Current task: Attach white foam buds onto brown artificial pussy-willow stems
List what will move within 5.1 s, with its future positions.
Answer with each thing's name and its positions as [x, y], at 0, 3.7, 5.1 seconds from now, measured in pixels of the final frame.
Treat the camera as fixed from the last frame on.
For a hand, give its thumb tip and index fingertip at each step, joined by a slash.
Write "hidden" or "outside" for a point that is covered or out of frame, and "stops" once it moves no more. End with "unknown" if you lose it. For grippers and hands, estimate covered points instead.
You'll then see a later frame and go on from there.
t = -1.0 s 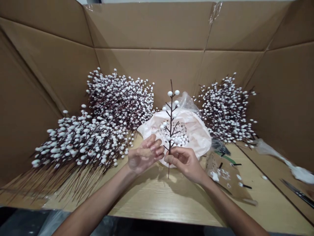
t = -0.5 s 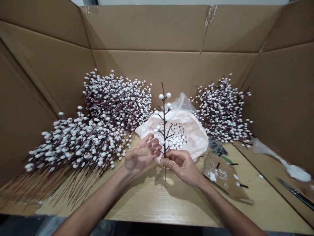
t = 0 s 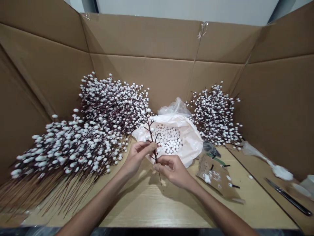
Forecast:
brown stem with white foam buds: [152, 141] [144, 141] [144, 138]
left hand: [156, 146]/[155, 148] [148, 139]/[150, 142] [150, 142]/[151, 147]

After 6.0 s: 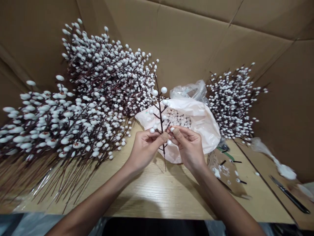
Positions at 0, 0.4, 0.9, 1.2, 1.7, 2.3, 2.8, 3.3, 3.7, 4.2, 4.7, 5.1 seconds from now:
brown stem with white foam buds: [162, 126] [162, 126] [163, 127] [169, 130] [184, 119] stops
left hand: [170, 135]/[173, 138] [169, 136]/[173, 137] [169, 133]/[173, 137] [169, 131]/[169, 131] [184, 156]/[179, 157] [189, 159]/[182, 161] [190, 158]/[181, 159] [190, 157]/[181, 158] [189, 157]/[181, 158] [189, 159]/[181, 160] [188, 158]/[181, 160] [185, 158]/[180, 159]
right hand: [174, 130]/[173, 128] [173, 130]/[173, 128] [175, 130]/[173, 127] [180, 126]/[178, 125] [199, 119]/[196, 118] [207, 118]/[197, 119] [197, 119]/[189, 127] [181, 127]/[178, 131] [178, 135]/[179, 132] [179, 133]/[178, 131] [178, 132]/[178, 132] [177, 133]/[175, 132]

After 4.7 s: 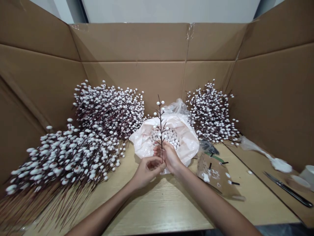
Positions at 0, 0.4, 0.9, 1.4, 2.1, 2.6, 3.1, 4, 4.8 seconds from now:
left hand: [168, 164]/[165, 168] [166, 165]/[165, 168] [166, 166]/[166, 168] [167, 166]/[165, 168] [168, 165]/[166, 169] [168, 166]/[166, 169] [168, 165]/[165, 168] [169, 166]/[167, 166] [169, 170]/[168, 167]
right hand: [158, 143]/[159, 143] [159, 145]/[156, 144] [158, 146]/[156, 144] [158, 143]/[156, 145] [157, 143]/[155, 145] [157, 144]/[155, 145] [157, 145]/[156, 145] [239, 184]/[236, 180] [240, 179]/[241, 184]

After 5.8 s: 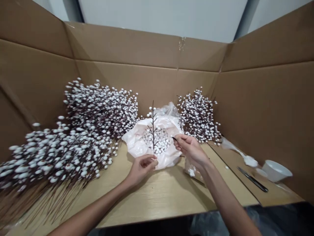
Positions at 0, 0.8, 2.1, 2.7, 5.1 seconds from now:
small black glue applicator stick: [174, 138] [161, 139] [159, 139] hidden hidden
left hand: [160, 162]/[158, 161] [159, 159]/[156, 159] [158, 159]/[157, 159] [157, 159]/[156, 159] [152, 160]/[155, 157]
right hand: [175, 138]/[174, 141] [162, 140]/[160, 141] [163, 140]/[160, 140] [173, 122]/[172, 126] unknown

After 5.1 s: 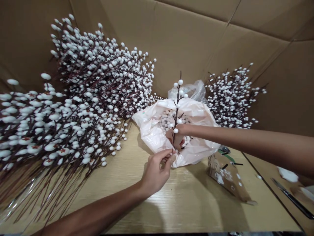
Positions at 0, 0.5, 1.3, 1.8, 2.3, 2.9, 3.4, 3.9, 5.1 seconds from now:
small black glue applicator stick: hidden hidden [186, 141] [199, 138] [269, 156] [251, 183] [249, 188] [245, 186] [250, 191]
left hand: [174, 157]/[177, 154] [174, 156]/[177, 154] [174, 156]/[177, 154] [174, 155]/[176, 153] [178, 158]/[176, 154] [186, 163]/[179, 156] [184, 162]/[179, 156] stops

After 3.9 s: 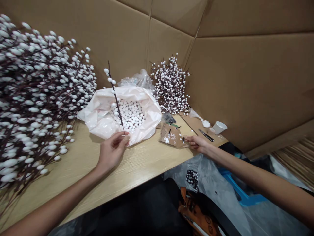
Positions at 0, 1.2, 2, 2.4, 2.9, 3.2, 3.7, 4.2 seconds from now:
brown stem with white foam buds: [117, 104] [118, 103] [118, 105] [118, 104] [119, 105] [131, 102] [157, 97] [186, 89]
left hand: [131, 137]/[130, 135] [131, 136]/[129, 135] [129, 137]/[128, 135] [129, 137]/[129, 134] [128, 136]/[129, 135] [137, 140]/[137, 137] [159, 138]/[159, 139] [153, 130]/[155, 128]
right hand: [183, 134]/[180, 135] [190, 139]/[192, 140] [163, 169]/[167, 170] [160, 170]/[159, 169] [147, 168]/[143, 169] [141, 146]/[138, 145] [158, 123]/[162, 132] [181, 106]/[183, 115]

